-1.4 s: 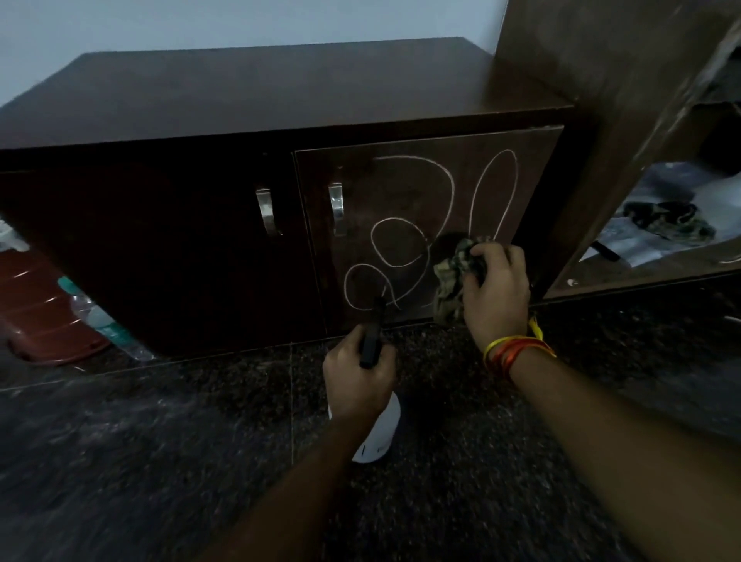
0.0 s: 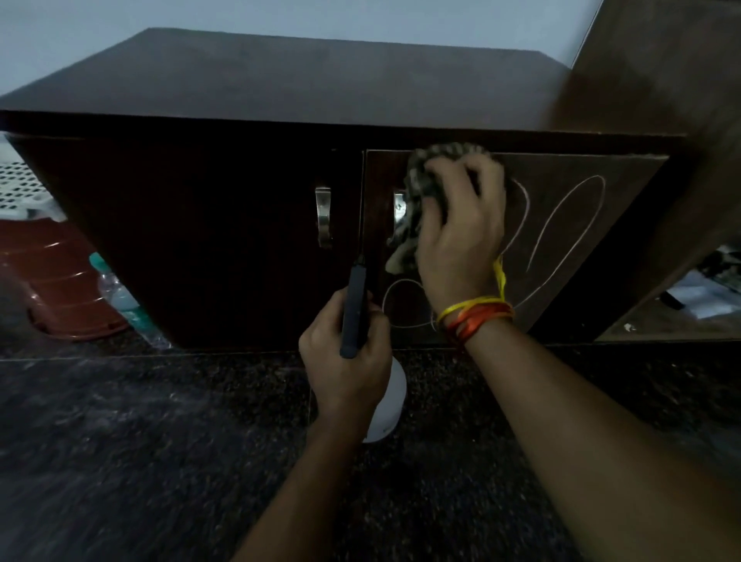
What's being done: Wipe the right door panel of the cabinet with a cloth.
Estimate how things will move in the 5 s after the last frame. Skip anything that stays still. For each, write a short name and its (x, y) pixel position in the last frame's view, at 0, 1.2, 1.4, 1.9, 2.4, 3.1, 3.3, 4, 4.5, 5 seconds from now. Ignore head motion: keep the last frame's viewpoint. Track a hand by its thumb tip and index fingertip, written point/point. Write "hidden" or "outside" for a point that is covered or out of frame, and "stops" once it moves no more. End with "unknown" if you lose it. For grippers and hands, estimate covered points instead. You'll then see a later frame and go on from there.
checkered cleaning cloth: (424, 195) (379, 149) (389, 147) (399, 203) (395, 230) (389, 257) (396, 268) (375, 293) (373, 297) (372, 308)
white spray bottle with black nozzle: (366, 362) (338, 366) (337, 366) (340, 369) (341, 363) (313, 361) (308, 362) stops
left hand: (374, 301)/(376, 310) (348, 299)/(352, 317) (345, 301)/(349, 322) (350, 303)/(354, 317) (348, 299)/(350, 313) (320, 300)/(323, 307) (314, 298)/(318, 302) (316, 300)/(318, 304) stops
right hand: (434, 199)/(434, 168) (384, 178)/(375, 145) (395, 178)/(387, 156) (397, 225)/(400, 195) (385, 242)/(403, 214) (388, 256)/(417, 235) (384, 281)/(415, 251) (381, 300)/(394, 280) (377, 299)/(394, 282) (377, 311)/(393, 295)

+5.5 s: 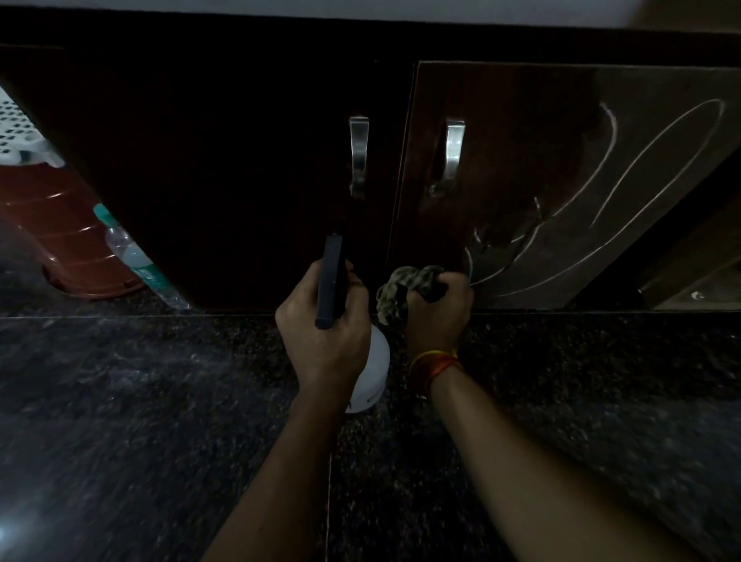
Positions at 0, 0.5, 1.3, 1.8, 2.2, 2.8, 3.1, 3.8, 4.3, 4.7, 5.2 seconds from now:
checkered cleaning cloth: (408, 289) (400, 313) (441, 265) (458, 262) (455, 269) (469, 216) (503, 130) (575, 102) (556, 154) (550, 192) (556, 188)
white spray bottle with black nozzle: (342, 330) (338, 330) (371, 328) (402, 345) (413, 343) (424, 330) (436, 316) (471, 313) (474, 311) (485, 313) (487, 320)
left hand: (352, 272)/(355, 280) (349, 266)/(352, 279) (383, 259)/(392, 269) (417, 280)/(421, 286) (430, 276)/(435, 275) (443, 256)/(450, 256) (457, 240)/(465, 234) (496, 235)/(502, 229) (498, 237)/(505, 236) (506, 246)/(515, 241) (512, 252)/(515, 250)
right hand: (415, 293)/(432, 281) (401, 318)/(426, 306) (458, 267)/(470, 254) (470, 269)/(475, 250) (461, 279)/(462, 264) (476, 230)/(475, 209) (497, 158)/(503, 113) (586, 128)/(590, 75) (565, 174)/(565, 139) (556, 213)/(553, 183) (566, 206)/(562, 179)

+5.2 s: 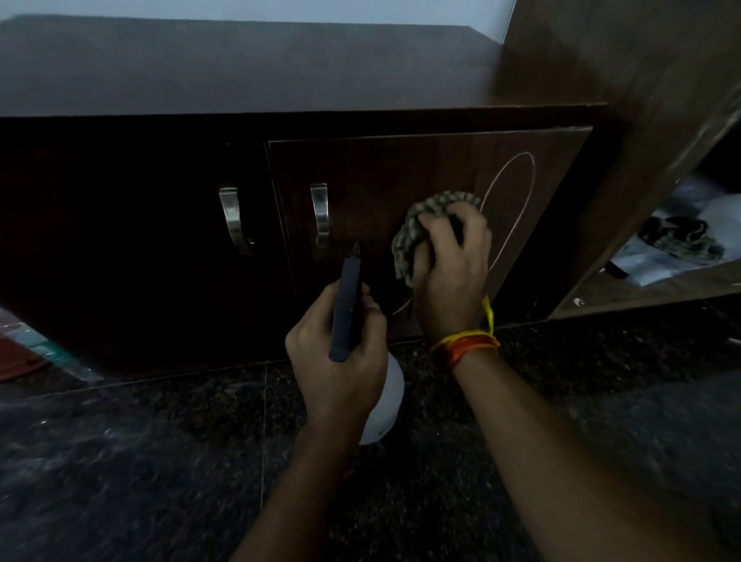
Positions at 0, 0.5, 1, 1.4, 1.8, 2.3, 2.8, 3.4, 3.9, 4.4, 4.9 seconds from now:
checkered cleaning cloth: (421, 227) (415, 286) (407, 298) (396, 333) (383, 343) (411, 340) (427, 340) (428, 330) (440, 332) (459, 318) (484, 283)
white spray bottle with black nozzle: (355, 358) (348, 360) (340, 373) (340, 383) (332, 380) (339, 377) (347, 376) (406, 350) (408, 370) stops
left hand: (370, 293)/(374, 290) (358, 298)/(364, 297) (346, 314)/(353, 335) (344, 326)/(352, 344) (339, 324)/(348, 328) (347, 320)/(357, 325) (360, 318)/(374, 317) (409, 298)/(421, 303) (417, 311)/(420, 307) (418, 303)/(428, 304) (416, 310)/(428, 312)
right hand: (432, 242)/(425, 218) (421, 305)/(414, 285) (416, 314)/(411, 291) (403, 339)/(404, 326) (395, 345)/(402, 334) (432, 329)/(440, 326) (452, 327)/(456, 326) (454, 319)/(461, 315) (461, 319)/(469, 317) (478, 309)/(486, 302) (498, 279)/(509, 266)

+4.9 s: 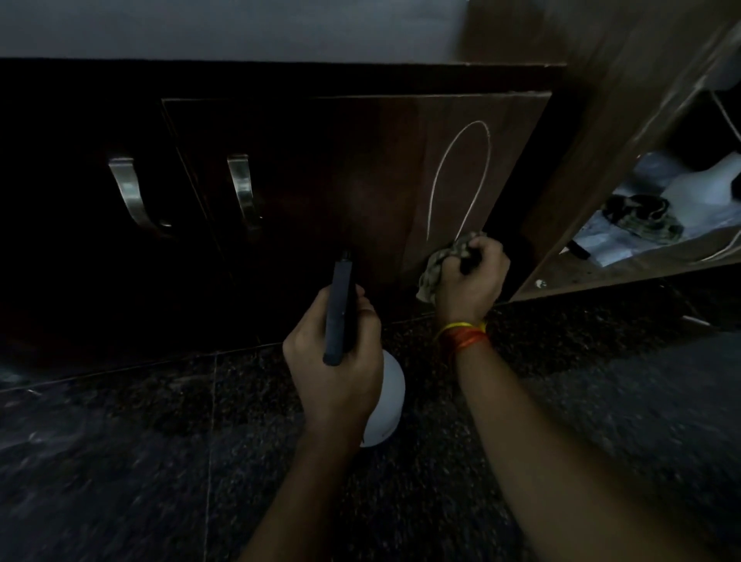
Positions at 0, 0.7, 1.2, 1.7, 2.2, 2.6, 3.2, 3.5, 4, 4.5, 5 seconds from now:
checkered cleaning cloth: (445, 264) (446, 257) (470, 213) (485, 185) (445, 106) (473, 115) (416, 224) (413, 190) (406, 249) (399, 265) (417, 222)
white spray bottle with black nozzle: (352, 360) (347, 355) (361, 357) (380, 348) (346, 357) (339, 348) (314, 361) (298, 349) (302, 361) (301, 366) (294, 371)
left hand: (360, 297)/(370, 300) (357, 293)/(368, 293) (378, 289)/(392, 291) (399, 277)/(405, 275) (366, 281)/(383, 286) (355, 271)/(370, 270) (327, 290)/(336, 293) (311, 276)/(323, 283) (314, 294)/(322, 296) (316, 301)/(327, 298) (309, 302)/(319, 302)
right hand: (459, 260)/(470, 246) (460, 255)/(472, 236) (490, 204)/(507, 181) (508, 174)/(524, 148) (442, 123)/(460, 82) (471, 119)/(489, 81) (421, 228)/(428, 210) (419, 191)/(430, 171) (413, 251)/(418, 236) (401, 270)/(407, 255) (420, 225)/(429, 205)

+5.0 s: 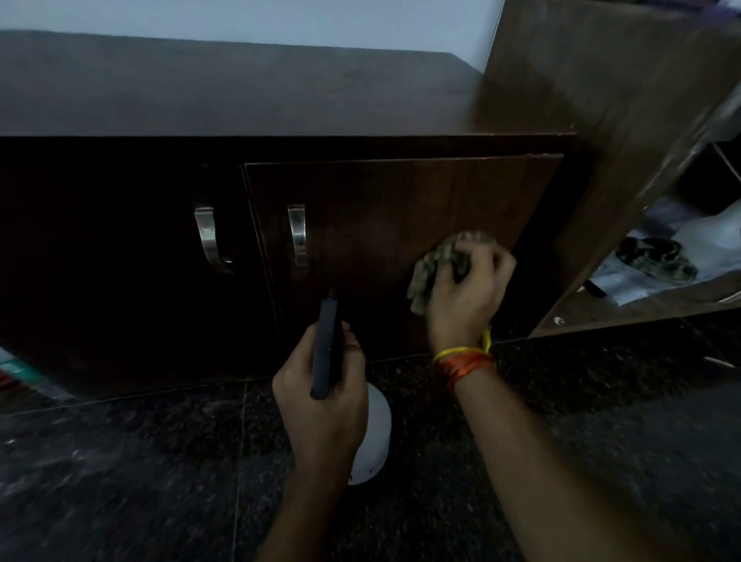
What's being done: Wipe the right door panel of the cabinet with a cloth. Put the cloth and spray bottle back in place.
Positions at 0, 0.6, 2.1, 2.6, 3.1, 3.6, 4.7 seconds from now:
checkered cleaning cloth: (442, 263) (488, 182) (285, 240) (285, 261) (286, 287) (225, 207) outside
white spray bottle with black nozzle: (338, 396) (329, 391) (217, 406) (191, 410) (168, 365) outside outside
left hand: (352, 334)/(361, 334) (344, 322)/(354, 319) (234, 318)/(244, 319) (211, 319)/(218, 321) (190, 283)/(192, 272) outside outside
right hand: (445, 266)/(454, 248) (504, 171)/(522, 136) (289, 248)/(289, 216) (293, 268)/(291, 239) (292, 293)/(292, 264) (247, 219)/(242, 171) outside

